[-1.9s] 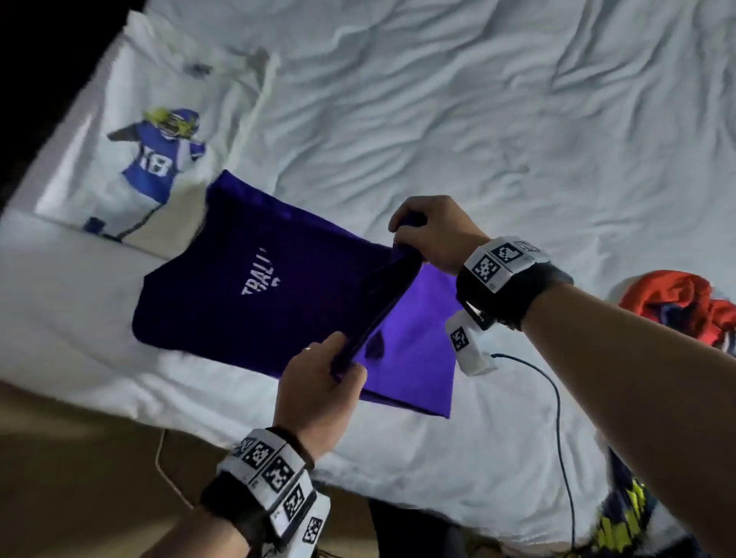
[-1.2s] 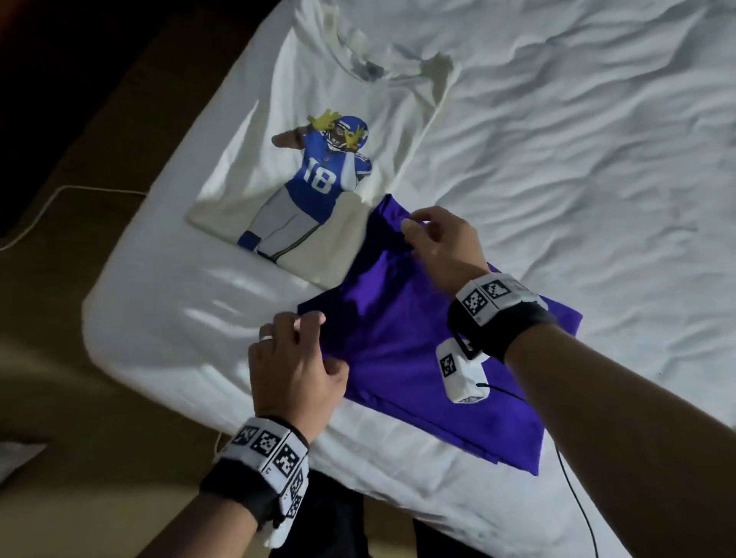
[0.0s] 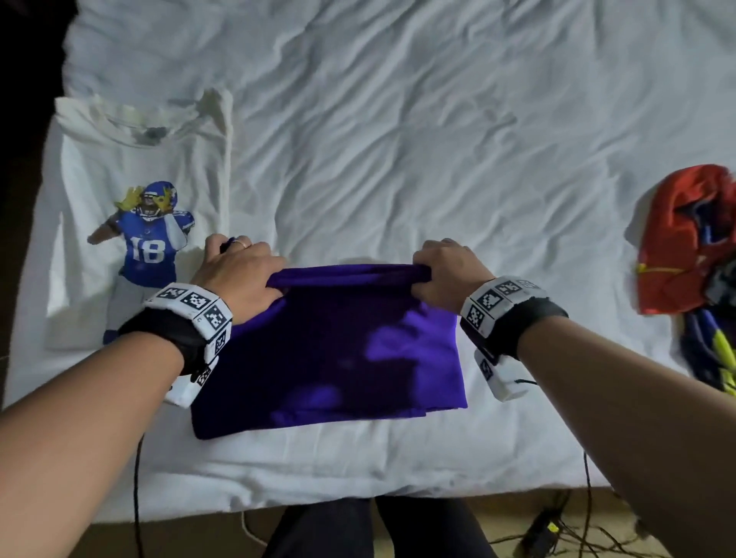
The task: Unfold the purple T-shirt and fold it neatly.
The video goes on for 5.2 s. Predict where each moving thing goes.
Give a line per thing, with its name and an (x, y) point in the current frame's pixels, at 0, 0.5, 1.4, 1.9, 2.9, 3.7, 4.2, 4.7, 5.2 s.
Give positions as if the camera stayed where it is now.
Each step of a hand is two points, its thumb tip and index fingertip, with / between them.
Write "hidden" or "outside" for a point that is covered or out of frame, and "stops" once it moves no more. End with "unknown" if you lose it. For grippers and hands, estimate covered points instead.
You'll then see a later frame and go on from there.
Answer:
purple T-shirt: (339, 345) (399, 304) (367, 433) (344, 450) (250, 469) outside (39, 168) (15, 173) (22, 198)
left hand: (287, 285)/(280, 276) (245, 299)/(260, 283) (304, 389)/(283, 358) (266, 476)/(223, 478) (177, 436)/(158, 435) outside (56, 119)/(11, 96) (71, 269)/(65, 285) (29, 305)/(42, 309)
right hand: (412, 288)/(421, 283) (502, 280)/(505, 271) (414, 329)/(400, 308) (349, 321)/(343, 293) (307, 316)/(294, 297) (133, 177)/(149, 149) (184, 158)/(214, 124) (199, 269)/(221, 264) (192, 333)/(207, 324)

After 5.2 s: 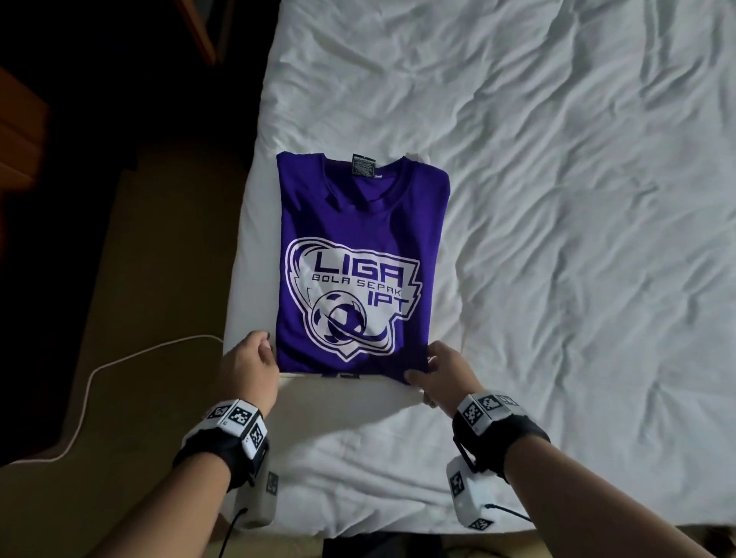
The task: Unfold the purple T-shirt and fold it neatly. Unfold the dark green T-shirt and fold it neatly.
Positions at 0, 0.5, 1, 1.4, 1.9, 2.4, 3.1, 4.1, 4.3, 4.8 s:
purple T-shirt: (359, 267) (359, 267) (361, 274) (367, 273) (434, 236) stops
left hand: (267, 339)/(269, 342) (309, 391)/(313, 352) (304, 385)/(300, 363) (347, 346)/(336, 310) (707, 297)/(675, 285) outside outside unknown
right hand: (407, 372)/(418, 364) (412, 353)/(422, 342) (415, 357)/(429, 338) (391, 355)/(385, 307) outside outside outside unknown

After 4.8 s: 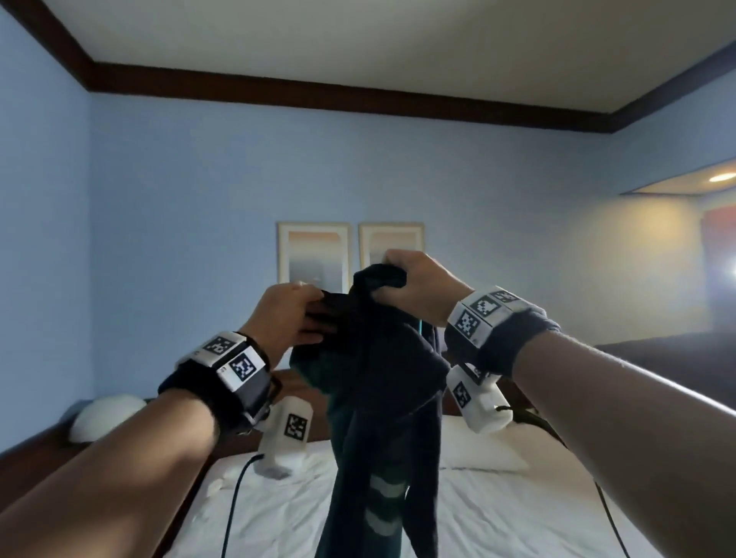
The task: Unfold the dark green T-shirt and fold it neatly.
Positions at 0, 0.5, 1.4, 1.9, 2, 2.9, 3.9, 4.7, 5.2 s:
dark green T-shirt with black sleeves: (385, 414) (355, 397) (391, 410) (378, 464) (396, 467) (469, 496) (408, 473) (349, 502) (380, 546)
left hand: (321, 297)/(328, 303) (237, 240)/(224, 248) (340, 331)/(337, 342) (382, 388)/(373, 356) (397, 388)/(383, 379) (452, 425)/(443, 419) (353, 350)/(361, 350) (271, 366)/(273, 375) (336, 510)/(348, 485)
right hand: (378, 291)/(382, 285) (416, 260)/(403, 257) (407, 346)/(413, 329) (412, 345)/(398, 348) (396, 350)/(389, 354) (434, 363)/(424, 368) (406, 412)/(400, 415) (428, 436)/(415, 439) (373, 411)/(355, 415)

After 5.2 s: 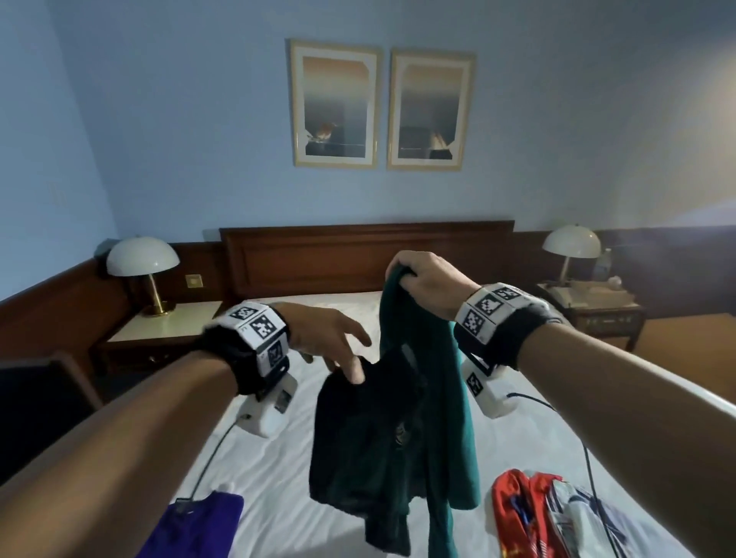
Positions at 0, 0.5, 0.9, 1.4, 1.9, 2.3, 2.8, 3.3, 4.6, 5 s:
dark green T-shirt with black sleeves: (408, 414) (450, 398) (450, 379) (436, 379) (403, 364) (380, 287) (379, 400) (371, 514) (368, 520) (354, 527)
left hand: (363, 378)/(373, 351) (387, 296)/(393, 305) (390, 244)/(398, 248) (345, 298)/(336, 309) (303, 295)/(313, 295) (288, 223)/(291, 214) (283, 465)/(286, 452) outside outside outside
right hand: (407, 280)/(386, 282) (477, 279)/(468, 283) (512, 332)/(505, 330) (497, 328)/(501, 324) (470, 302)/(472, 302) (466, 259)/(459, 254) (470, 440)/(461, 440) outside outside outside

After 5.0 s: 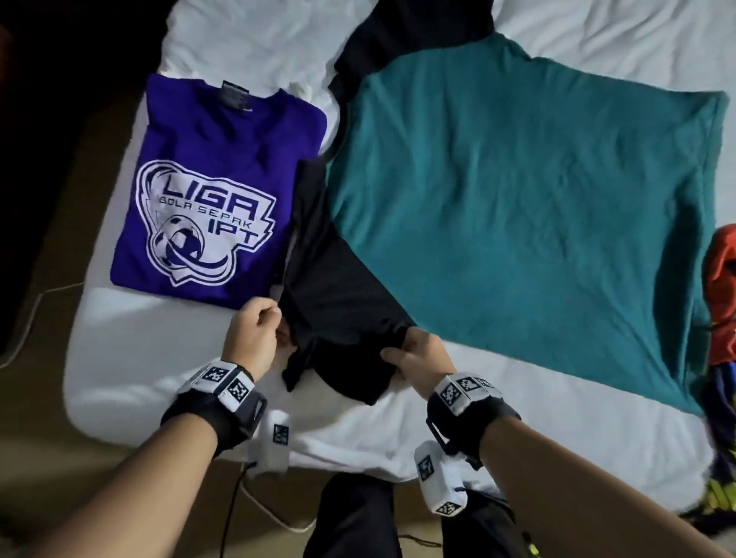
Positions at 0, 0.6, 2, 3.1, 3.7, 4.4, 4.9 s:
dark green T-shirt with black sleeves: (506, 219) (501, 221) (510, 206) (491, 204) (525, 208) (547, 157) (542, 147)
left hand: (280, 312)/(282, 313) (270, 343)/(263, 357) (301, 209)/(293, 198) (423, 352)/(429, 330) (408, 328)/(423, 325) (440, 169)/(446, 174) (445, 135)/(443, 134)
right hand: (383, 355)/(399, 358) (382, 364)/(389, 362) (448, 324)/(441, 316) (593, 403)/(593, 377) (682, 395)/(659, 376) (713, 251)/(713, 246) (705, 198)/(699, 195)

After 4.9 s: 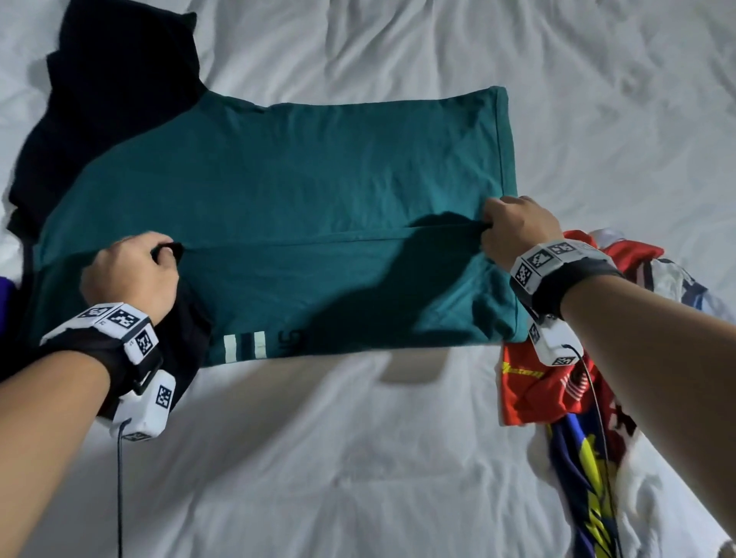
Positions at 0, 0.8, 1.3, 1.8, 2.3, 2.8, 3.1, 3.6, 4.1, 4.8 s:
dark green T-shirt with black sleeves: (287, 230) (287, 233) (278, 238) (285, 362) (284, 402) (290, 405) (287, 407) (254, 436) (196, 447) (162, 449)
left hand: (163, 251)/(169, 245) (262, 306)/(234, 262) (177, 354)/(215, 309) (124, 514)/(186, 459) outside/(211, 498) (166, 548)/(220, 474) (213, 548)/(224, 479) outside/(87, 532) outside outside
right hand: (497, 228)/(491, 226) (454, 287)/(472, 247) (458, 335)/(436, 300) (492, 461)/(470, 428) (547, 478)/(534, 467) (563, 475)/(567, 485) (561, 526)/(563, 517) (181, 544)/(171, 516) (152, 536)/(147, 504) (61, 520)/(77, 519)

